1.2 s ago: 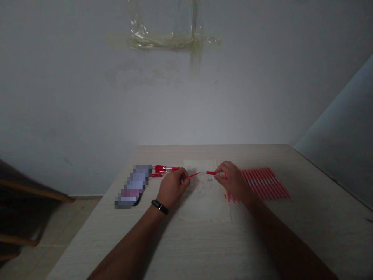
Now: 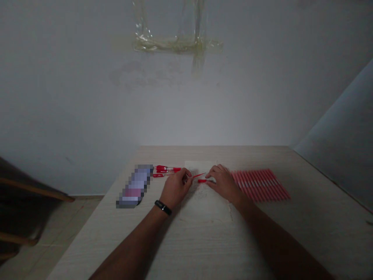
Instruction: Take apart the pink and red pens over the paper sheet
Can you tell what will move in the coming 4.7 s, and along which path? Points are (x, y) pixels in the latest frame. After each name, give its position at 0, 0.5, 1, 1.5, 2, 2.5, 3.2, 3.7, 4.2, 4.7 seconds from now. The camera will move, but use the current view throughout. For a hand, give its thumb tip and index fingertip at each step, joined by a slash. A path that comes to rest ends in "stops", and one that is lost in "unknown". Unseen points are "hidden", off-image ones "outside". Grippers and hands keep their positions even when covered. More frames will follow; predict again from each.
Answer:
full red ink refill: (199, 175) (199, 176) (203, 180) (205, 181) (207, 180) (209, 180) (209, 184) stops
left hand: (192, 178)/(191, 178) (193, 179)/(192, 180) (197, 186)/(199, 185) (197, 187)/(199, 187) (197, 185)/(199, 183) (195, 179)/(196, 177) (195, 181)/(196, 178) (194, 182)/(196, 176) (194, 183)/(195, 179) (195, 183)/(197, 179)
right hand: (205, 182)/(206, 179) (216, 174)/(213, 172) (208, 184)/(207, 182) (207, 185)/(207, 185) (211, 181)/(212, 181) (215, 181)/(216, 182) (213, 185)/(213, 185) (213, 182)/(214, 183) (220, 172)/(222, 176) (217, 173)/(225, 180)

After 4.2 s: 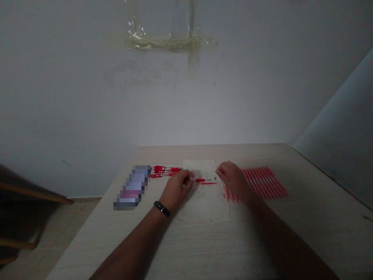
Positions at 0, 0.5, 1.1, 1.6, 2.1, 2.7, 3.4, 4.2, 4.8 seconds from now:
left hand: (192, 182)/(193, 178) (193, 183)/(195, 179) (197, 189)/(201, 185) (196, 186)/(198, 177) (196, 188)/(201, 181) stops
right hand: (218, 171)/(220, 175) (215, 172)/(223, 179) (204, 187)/(202, 184) (205, 185)/(205, 184) (203, 189)/(203, 186) (202, 192)/(202, 188) (204, 189)/(204, 187) (204, 189)/(203, 189) (207, 186)/(207, 187)

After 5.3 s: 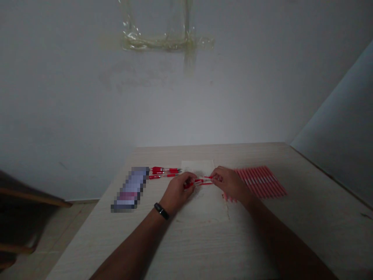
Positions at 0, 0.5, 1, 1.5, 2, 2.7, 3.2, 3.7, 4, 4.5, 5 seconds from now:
clear pen barrel with red cap: (191, 185) (206, 193) (206, 194) stops
pale refill with pink-red end: (206, 178) (214, 175) (213, 177) (205, 184) (205, 185) (205, 186) (206, 187) (209, 188) stops
left hand: (193, 188)/(197, 181) (207, 196)/(212, 194) (208, 195)/(211, 192) (201, 187)/(203, 186) (202, 188)/(203, 189) (203, 189)/(204, 189) (202, 190)/(204, 191) (201, 188)/(202, 191) (201, 189)/(202, 191) (201, 189)/(203, 190) (188, 175)/(187, 179)
right hand: (213, 180)/(211, 180) (216, 177)/(216, 179) (215, 179)/(215, 180) (209, 186)/(209, 186) (208, 186)/(209, 186) (207, 188)/(207, 188) (207, 190)/(207, 189) (215, 187)/(215, 190) (216, 189)/(215, 191) (215, 190)/(215, 189) (224, 173)/(226, 176)

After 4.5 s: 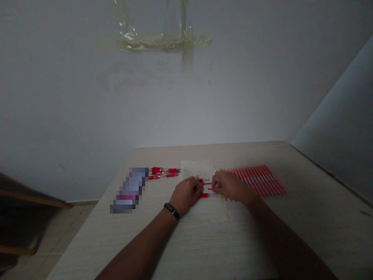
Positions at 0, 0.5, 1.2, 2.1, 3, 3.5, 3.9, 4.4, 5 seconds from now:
left hand: (201, 189)/(202, 190) (187, 175)/(186, 179) (183, 170)/(181, 179) (184, 174)/(185, 172) (197, 187)/(203, 190) (196, 189)/(204, 192) (198, 189)/(202, 190) (197, 190)/(201, 190) (197, 189)/(199, 191)
right hand: (214, 189)/(215, 189) (224, 172)/(225, 175) (228, 163)/(237, 173) (229, 165)/(231, 169) (219, 181)/(220, 183) (216, 188)/(216, 189) (217, 190)/(216, 189) (215, 189)/(214, 189) (212, 188)/(212, 188)

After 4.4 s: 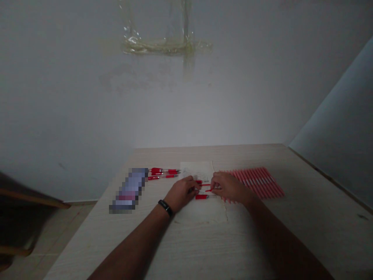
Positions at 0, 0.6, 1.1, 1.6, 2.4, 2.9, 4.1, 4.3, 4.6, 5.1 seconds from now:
clear pen barrel with red cap: (206, 197) (206, 197) (206, 197) (206, 197) (206, 197) (206, 197) (193, 186) (193, 185) (195, 185) (199, 185)
pale refill with pink-red end: (207, 191) (206, 189) (203, 185) (203, 185) (205, 183) stops
left hand: (197, 191)/(200, 191) (196, 190)/(198, 192) (197, 186)/(197, 187) (199, 186)/(199, 187) (204, 195)/(204, 190) (204, 199)/(204, 198) (195, 187)/(197, 187) (194, 187)/(196, 187) (195, 187)/(198, 186) (197, 188)/(200, 186)
right hand: (214, 191)/(213, 190) (211, 189)/(211, 190) (206, 186)/(206, 186) (204, 188)/(203, 187) (208, 185)/(208, 185) (209, 184)/(209, 185) (212, 180)/(212, 181) (212, 180)/(212, 182) (211, 182)/(208, 181) (209, 183)/(207, 182)

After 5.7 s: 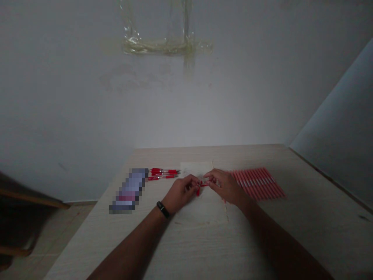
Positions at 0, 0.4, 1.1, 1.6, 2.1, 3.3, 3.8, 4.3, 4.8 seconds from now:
red pen grip section: (199, 182) (199, 182) (203, 177) (207, 175) (207, 177) (205, 179) (204, 180) stops
clear pen barrel with red cap: (200, 187) (190, 182) (188, 183) (191, 183) stops
left hand: (197, 186)/(199, 187) (191, 182)/(192, 182) (188, 186)/(190, 183) (188, 187)/(192, 186) (188, 187)/(193, 186) (194, 183)/(193, 184) stops

